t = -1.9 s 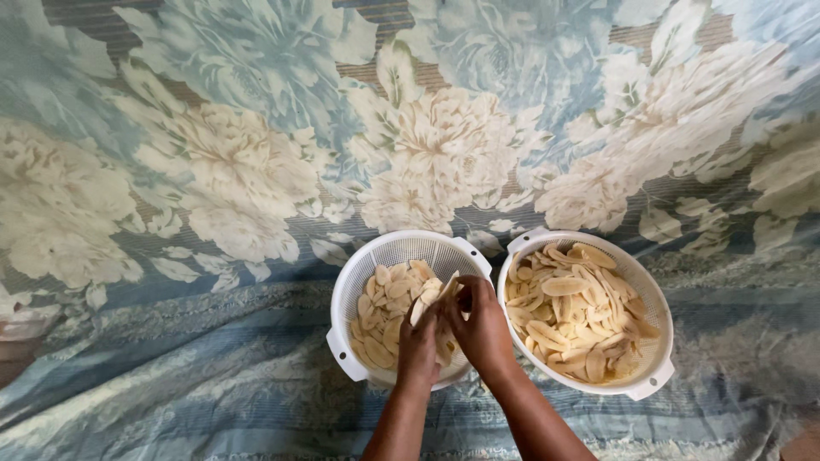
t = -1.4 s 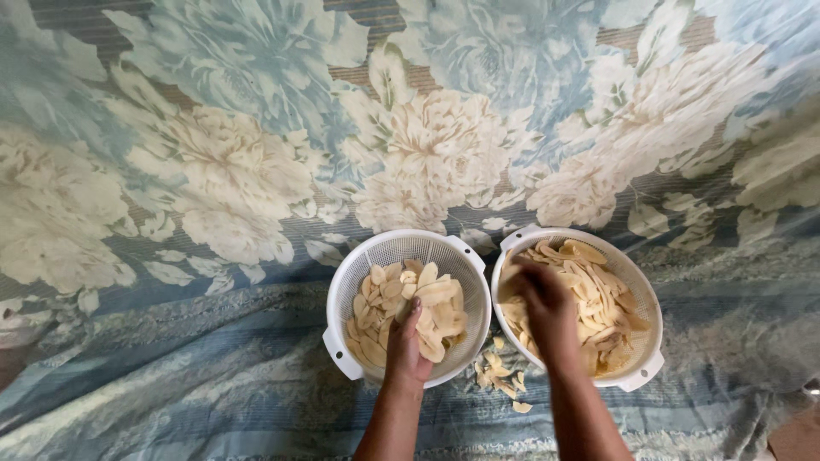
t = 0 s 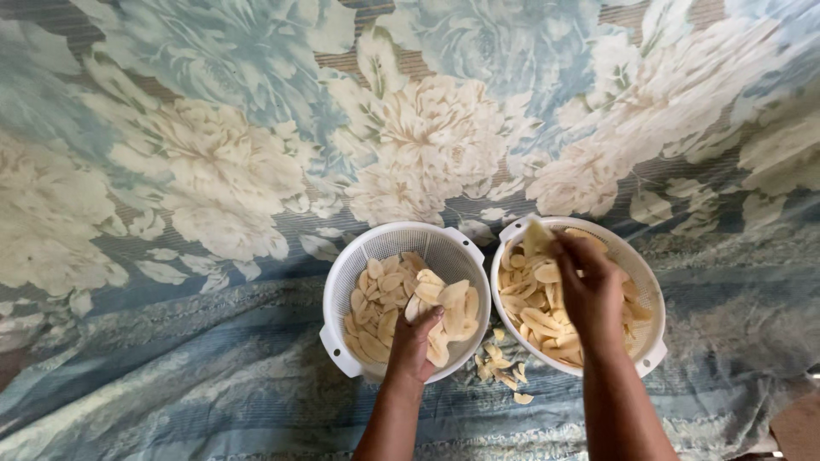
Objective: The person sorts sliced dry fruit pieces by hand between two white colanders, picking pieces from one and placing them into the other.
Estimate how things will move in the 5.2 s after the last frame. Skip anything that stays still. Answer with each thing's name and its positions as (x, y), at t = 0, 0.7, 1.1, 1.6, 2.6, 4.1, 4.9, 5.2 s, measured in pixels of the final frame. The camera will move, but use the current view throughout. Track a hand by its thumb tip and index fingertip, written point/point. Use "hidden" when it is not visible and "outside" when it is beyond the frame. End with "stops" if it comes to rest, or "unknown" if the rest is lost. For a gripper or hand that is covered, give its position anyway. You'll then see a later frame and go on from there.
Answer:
left hand: (441, 311)/(437, 290) (440, 308)/(434, 290) (438, 305)/(432, 291) (439, 308)/(435, 289) (442, 319)/(438, 294) (414, 303)/(431, 290) (411, 308)/(419, 294) (419, 315)/(426, 298)
right hand: (553, 250)/(551, 235) (473, 292)/(466, 281) (600, 256)/(602, 247) (461, 297)/(461, 280) (465, 305)/(464, 294) (540, 267)/(539, 253) (539, 285)/(538, 276) (480, 330)/(465, 316)

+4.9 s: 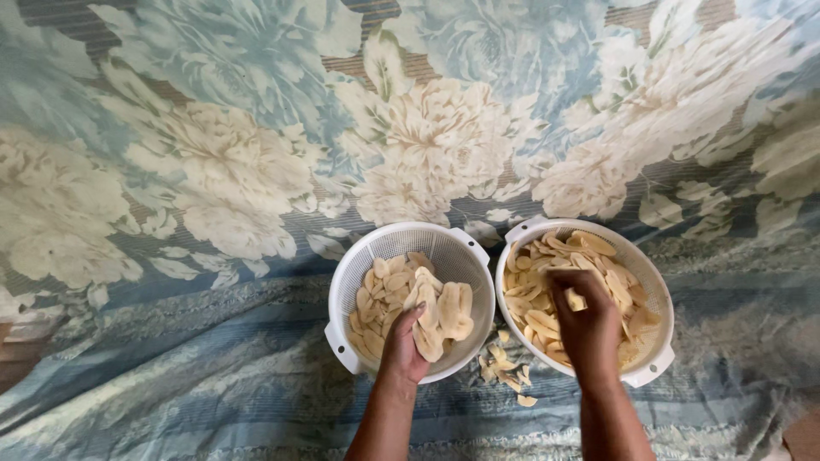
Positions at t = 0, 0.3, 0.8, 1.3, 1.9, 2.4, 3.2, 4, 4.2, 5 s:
bunch of pale banana slices: (439, 311) (440, 314) (444, 314) (429, 295) (430, 278) (438, 302) (436, 329) (466, 322) (472, 321) (449, 312)
left hand: (420, 306)/(429, 292) (429, 313)/(436, 296) (436, 316)/(444, 300) (399, 288)/(416, 274) (405, 286)/(431, 281) (404, 288)/(426, 274) (414, 294)/(441, 285) (457, 330)/(469, 292) (460, 330)/(473, 292) (433, 307)/(443, 281)
right hand: (550, 285)/(550, 276) (489, 329)/(474, 315) (484, 302)/(479, 296) (596, 208)/(605, 195) (416, 317)/(417, 294) (481, 282)/(478, 261) (440, 315)/(428, 294) (541, 223)/(540, 207) (484, 264)/(491, 246) (614, 274)/(617, 245)

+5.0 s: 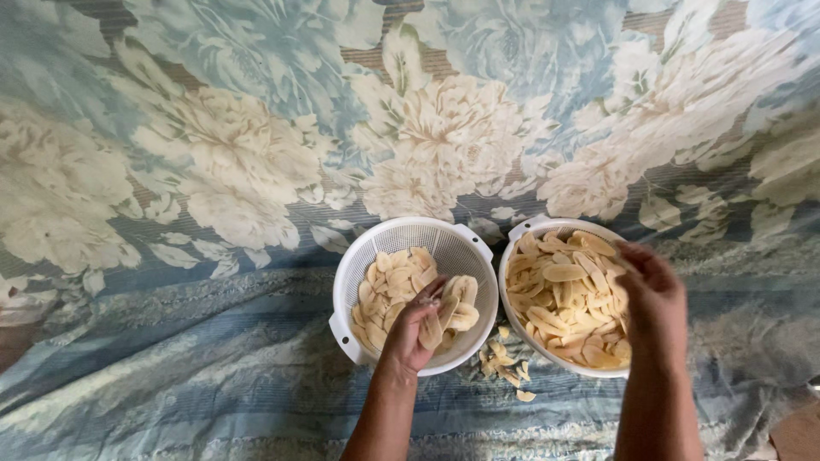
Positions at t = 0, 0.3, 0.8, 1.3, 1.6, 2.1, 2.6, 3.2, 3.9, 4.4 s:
bunch of pale banana slices: (451, 309) (452, 311) (461, 302) (461, 306) (465, 300) (465, 312) (478, 322) (472, 320) (484, 313) (494, 326)
left hand: (436, 303)/(446, 278) (431, 301)/(439, 275) (429, 299)/(442, 274) (470, 322)/(426, 278) (468, 310)/(420, 268) (458, 310)/(453, 279) (475, 333)/(460, 285) (482, 324)/(460, 278) (470, 312)/(486, 295) (476, 323)/(488, 304)
right hand: (616, 274)/(619, 246) (480, 316)/(475, 299) (460, 329)/(457, 317) (478, 308)/(477, 295) (468, 323)/(463, 307) (480, 316)/(474, 300) (635, 280)/(633, 269) (472, 313)/(470, 299) (575, 292)/(575, 281) (503, 317)/(497, 308)

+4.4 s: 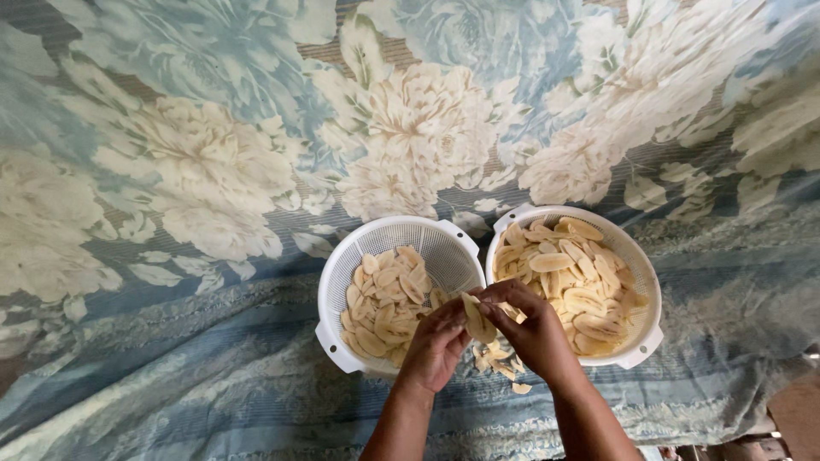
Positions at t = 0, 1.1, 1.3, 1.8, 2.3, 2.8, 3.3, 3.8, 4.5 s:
bunch of pale banana slices: (478, 319) (438, 288) (423, 260) (444, 233) (484, 235) hidden hidden hidden hidden
left hand: (460, 318)/(471, 297) (417, 290)/(416, 266) (407, 260)/(404, 239) (430, 243)/(431, 221) (476, 232)/(474, 212) (431, 270)/(433, 249) (443, 321)/(449, 316) (424, 283)/(435, 275) (416, 284)/(433, 275)
right hand: (486, 309)/(480, 301) (585, 296)/(583, 285) (557, 260)/(553, 243) (472, 234)/(473, 221) (596, 222)/(596, 213) (603, 235)/(602, 223) (633, 242)/(634, 232) (462, 286)/(457, 273) (526, 238)/(523, 229)

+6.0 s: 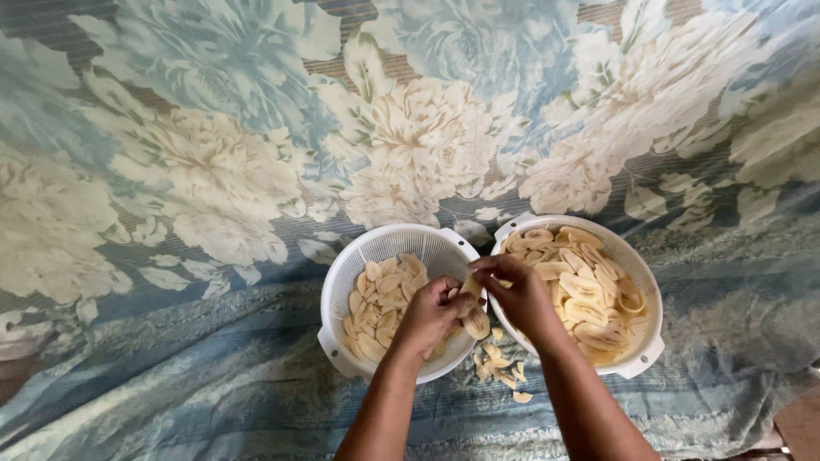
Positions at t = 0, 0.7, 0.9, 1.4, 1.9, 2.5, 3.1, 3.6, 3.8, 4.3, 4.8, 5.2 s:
small stack of banana slices: (471, 312) (468, 282) hidden hidden hidden hidden hidden hidden hidden hidden hidden hidden
small clump of banana slices: hidden hidden hidden hidden (452, 289) (453, 296) (454, 305) (458, 297) (455, 292) (458, 293) (499, 307) (506, 300)
left hand: (469, 298)/(471, 290) (447, 277)/(445, 267) (444, 288)/(444, 275) (437, 318)/(449, 309) (445, 291)/(446, 286) (448, 299)/(446, 290) (462, 305)/(458, 296) (455, 297)/(456, 290) (456, 299)/(453, 287) (463, 301)/(458, 285) (494, 313)/(488, 295) (503, 303)/(497, 286)
right hand: (480, 277)/(476, 265) (482, 284)/(478, 270) (524, 261)/(522, 247) (605, 237)/(604, 226) (464, 302)/(459, 282) (496, 291)/(489, 279) (463, 301)/(465, 288) (471, 296)/(468, 281) (470, 299)/(467, 281) (512, 271)/(505, 250) (547, 273)/(549, 263) (516, 300)/(512, 290)

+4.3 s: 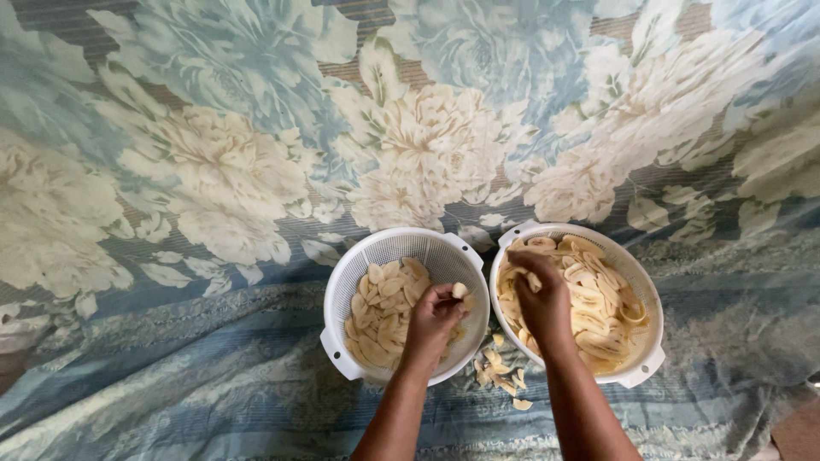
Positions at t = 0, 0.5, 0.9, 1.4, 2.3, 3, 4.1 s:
small clump of banana slices: (461, 295) (502, 310) (510, 303) hidden hidden hidden hidden
handful of pale banana slices: hidden hidden hidden hidden (410, 296) (410, 295) (438, 295)
left hand: (466, 303)/(462, 287) (498, 316)/(492, 298) (507, 306)/(501, 289) (426, 335)/(443, 322) (399, 337)/(401, 338) (406, 289)/(407, 283) (429, 306)/(428, 278)
right hand: (517, 274)/(511, 253) (553, 277)/(555, 267) (520, 304)/(517, 293) (582, 285)/(577, 278) (551, 300)/(549, 291) (461, 312)/(456, 298) (585, 240)/(585, 225)

